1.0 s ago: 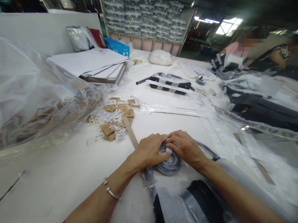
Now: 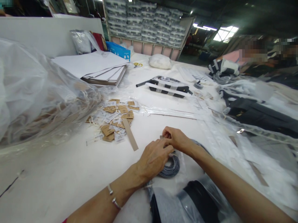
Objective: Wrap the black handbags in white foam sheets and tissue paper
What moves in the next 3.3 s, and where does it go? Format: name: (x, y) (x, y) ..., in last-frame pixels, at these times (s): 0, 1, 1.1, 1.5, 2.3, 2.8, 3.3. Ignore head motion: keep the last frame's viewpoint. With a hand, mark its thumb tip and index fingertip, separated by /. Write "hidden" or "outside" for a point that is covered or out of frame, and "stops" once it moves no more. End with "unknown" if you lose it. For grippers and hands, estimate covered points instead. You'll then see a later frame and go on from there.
plastic-wrapped black handbag: (192, 201) (192, 201) (192, 201) (192, 201) (192, 201) outside outside
coiled strap in clear plastic: (169, 165) (167, 160) (167, 160) (166, 160) (171, 165) (179, 177) outside
small brown cardboard band: (163, 138) (166, 151) (166, 150) (166, 150) hidden hidden hidden
left hand: (167, 155)/(172, 153) (161, 149)/(167, 148) (160, 148)/(167, 147) (158, 148)/(163, 149) (171, 149)/(166, 149) (189, 173)/(181, 164) outside/(205, 215)
right hand: (165, 141)/(165, 139) (169, 142)/(165, 144) (168, 143)/(165, 146) (170, 151)/(164, 150) (176, 160)/(171, 159) (187, 170)/(193, 180) (209, 218)/outside

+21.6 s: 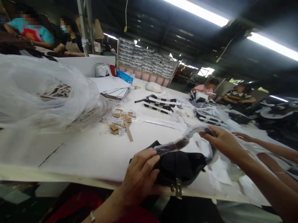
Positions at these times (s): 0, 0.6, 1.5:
black handbag with gold clasp: (175, 166) (174, 164) (166, 154)
left hand: (154, 170)/(160, 160) (151, 158)/(148, 155) (152, 158)/(144, 171)
right hand: (200, 132)/(200, 129) (198, 182)/(196, 175) (186, 190)/(183, 192)

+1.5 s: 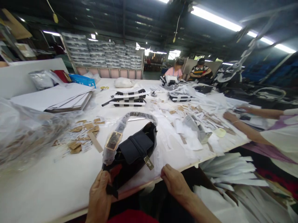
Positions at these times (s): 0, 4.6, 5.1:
black handbag with gold clasp: (132, 154) (140, 132) (140, 132)
right hand: (165, 175)/(163, 178) (175, 130)/(176, 128) (179, 127)/(181, 126)

